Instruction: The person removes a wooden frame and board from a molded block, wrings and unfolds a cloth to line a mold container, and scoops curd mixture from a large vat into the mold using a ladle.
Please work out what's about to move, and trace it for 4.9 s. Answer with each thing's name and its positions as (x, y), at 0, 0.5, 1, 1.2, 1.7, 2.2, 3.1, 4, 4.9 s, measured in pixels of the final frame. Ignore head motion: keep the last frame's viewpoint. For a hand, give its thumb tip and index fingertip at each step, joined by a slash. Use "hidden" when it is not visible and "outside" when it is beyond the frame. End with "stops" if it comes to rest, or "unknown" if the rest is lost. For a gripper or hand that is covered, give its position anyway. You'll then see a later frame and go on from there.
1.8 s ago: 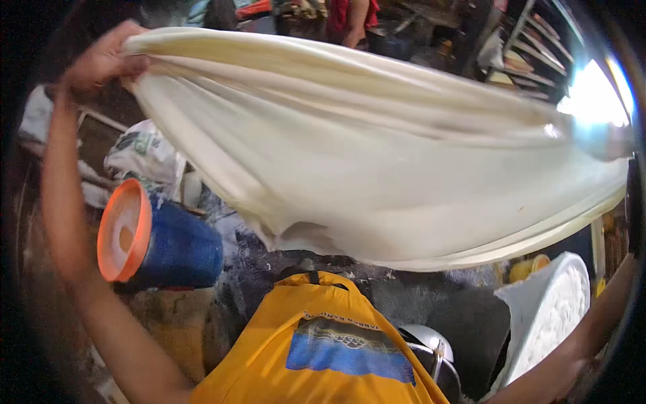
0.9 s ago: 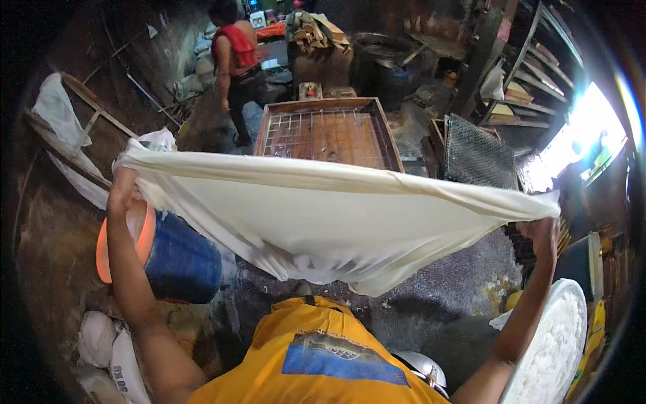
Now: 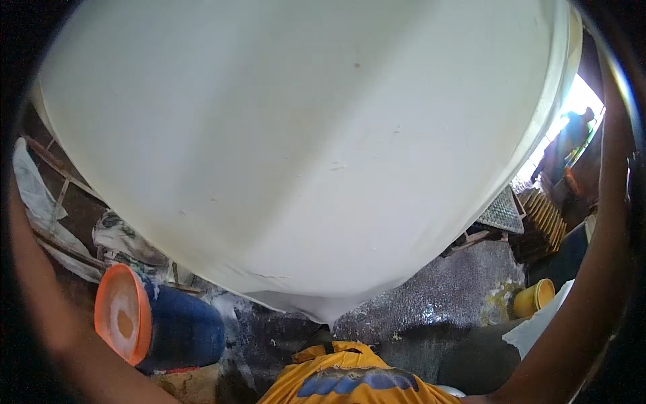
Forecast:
white cloth: (313, 151) (287, 139) (305, 180) (315, 215) (319, 236) (309, 222) (312, 219) (314, 214) (316, 233)
left hand: (65, 97)/(72, 92) (115, 74)/(120, 72) (175, 107)/(177, 108) (213, 147)/(212, 147) (328, 189)/(330, 177) (369, 211)/(368, 200) (288, 215)/(283, 210) (216, 214)/(215, 215) (237, 248)/(239, 249)
right hand: (527, 20)/(517, 17) outside (378, 41)/(380, 47) (365, 93)/(369, 97) (386, 186)/(385, 191) (416, 242)/(411, 235) (367, 193)/(362, 179) (244, 212)/(246, 200) (319, 247)/(325, 246)

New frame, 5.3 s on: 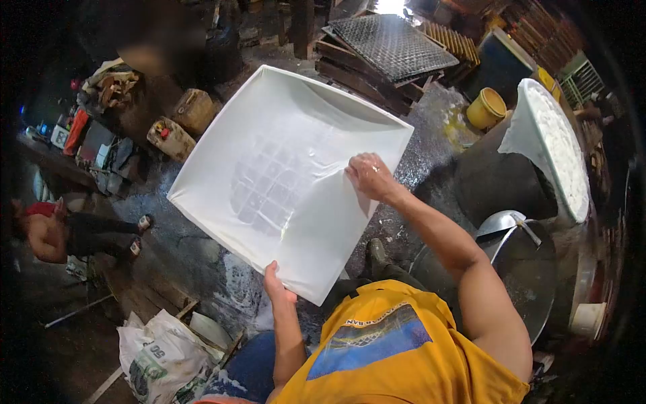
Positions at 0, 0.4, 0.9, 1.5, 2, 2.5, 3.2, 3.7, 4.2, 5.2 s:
white cloth: (291, 185) (291, 186) (294, 168) (303, 169) stops
large metal ladle: (502, 222) (502, 222) (502, 222) (514, 215) (505, 267) (479, 275) (438, 275) (466, 256) (508, 221) (443, 13)
left hand: (274, 262)/(279, 254) (273, 262)/(278, 257) (312, 254)/(308, 251) (487, 242)/(484, 239) (504, 232)/(496, 230) (505, 238)/(502, 233) (505, 241)/(505, 234) unknown
right hand: (349, 171)/(356, 171) (374, 191)/(375, 181) (452, 269)/(456, 259) (525, 236)/(527, 234) (510, 288)/(508, 290) (473, 283)/(472, 284) (449, 304)/(447, 303) unknown

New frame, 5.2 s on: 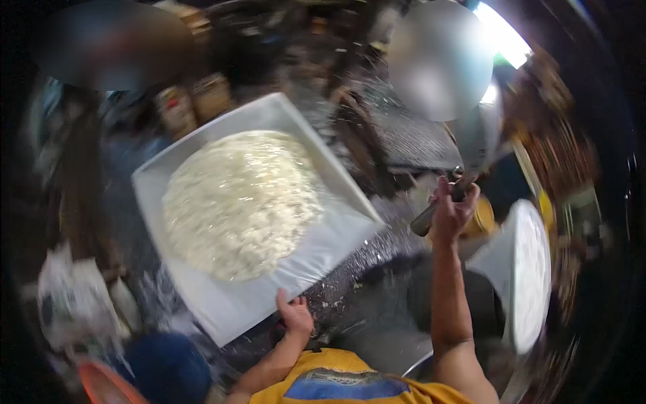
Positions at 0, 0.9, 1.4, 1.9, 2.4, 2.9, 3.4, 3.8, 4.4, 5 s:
large metal ladle: (474, 126) (419, 363) (357, 376) outside (466, 380) (385, 228) (294, 157) (558, 266) (363, 377) outside
left hand: (278, 293)/(284, 289) (432, 355)/(431, 345) (426, 351)/(429, 341) (425, 351)/(426, 339) (426, 333)/(433, 320) (220, 278)/(190, 266) (213, 304)/(212, 290) (216, 266)/(188, 257) (436, 363)/(444, 349) (431, 356)/(447, 344)
right hand: (444, 179)/(453, 182) (421, 353)/(420, 354) (366, 361)/(365, 359) outside (433, 397)/(432, 399) (385, 309)/(390, 313) (319, 220)/(320, 220) (512, 286)/(512, 287) (376, 365)/(377, 361) (371, 396)/(370, 397)

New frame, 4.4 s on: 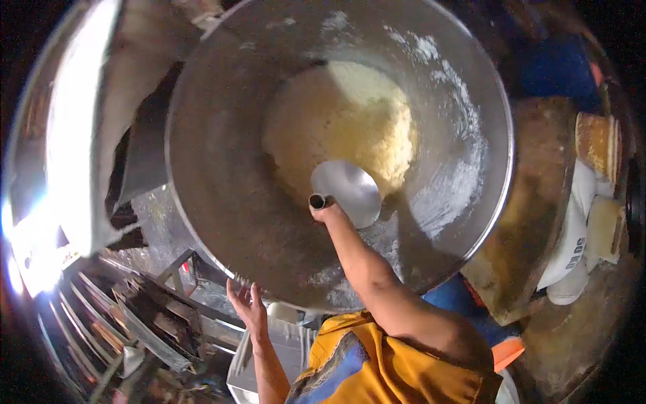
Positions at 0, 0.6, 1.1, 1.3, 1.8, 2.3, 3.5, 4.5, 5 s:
large metal ladle: (346, 193) (387, 117) (314, 72) (219, 157) (244, 397) (273, 403) (409, 127) (287, 31) (161, 276)
left hand: (253, 288)/(230, 281) (252, 270)/(222, 282) (260, 273)/(231, 272) (257, 297)/(233, 296) (294, 379)/(287, 370) (299, 377)/(296, 374) (256, 224)/(238, 223) (245, 229)/(236, 228) (259, 348)/(266, 337)
right hand: (321, 189)/(316, 189) (371, 151)/(373, 153) (343, 136)/(346, 134) (299, 217)/(299, 212) (271, 403)/(272, 400) (282, 395)/(284, 394) (382, 124)/(379, 126) (351, 72)/(348, 71) (225, 284)/(229, 275)

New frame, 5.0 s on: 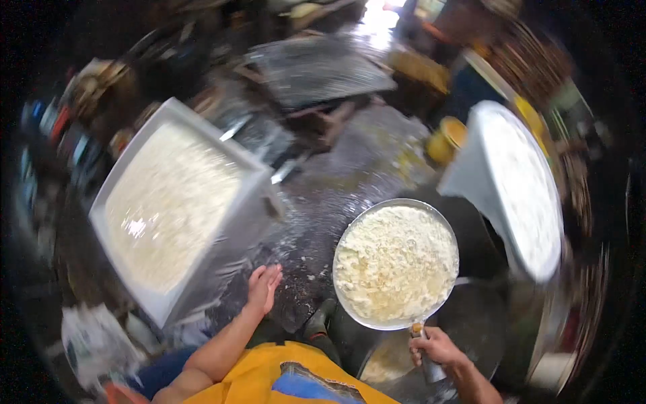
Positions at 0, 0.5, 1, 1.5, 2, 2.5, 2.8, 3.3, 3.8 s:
large metal ladle: (396, 265) (310, 246) (376, 100) (555, 309) (479, 373) (477, 315) (469, 307) (473, 347) (535, 336)
left hand: (268, 264)/(265, 262) (403, 309)/(407, 302) (366, 298)/(371, 294) (478, 284)/(469, 275) (513, 308)/(519, 290) (512, 305)/(519, 289) (512, 307)/(519, 290) (518, 310)/(524, 294) (506, 288)/(509, 268)
right hand: (403, 331)/(403, 331) (388, 302)/(390, 305) (428, 172)/(437, 166) (526, 332)/(524, 334) (473, 358)/(472, 358) (461, 326)/(460, 327) (455, 329)/(453, 327) (467, 377)/(465, 377) (525, 380)/(524, 381)

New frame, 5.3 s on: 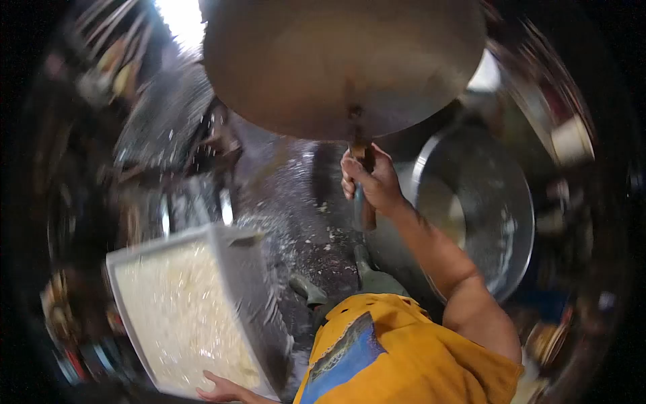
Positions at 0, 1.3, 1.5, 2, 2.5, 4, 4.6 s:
large metal ladle: (345, 61) (393, 236) (409, 236) (467, 191) (488, 173) (545, 168) (479, 237)
left hand: (205, 369)/(197, 386) (406, 192)/(403, 173) (416, 192)/(408, 176) (418, 189)/(403, 174) (449, 283)/(431, 264) (518, 163)/(509, 155) (510, 164)/(507, 152)
right hand: (348, 165)/(352, 164) (404, 264)/(401, 265) (422, 264)/(419, 265) (487, 230)/(484, 229) (533, 214)/(531, 213) (530, 168)/(532, 174) (473, 223)/(473, 223)

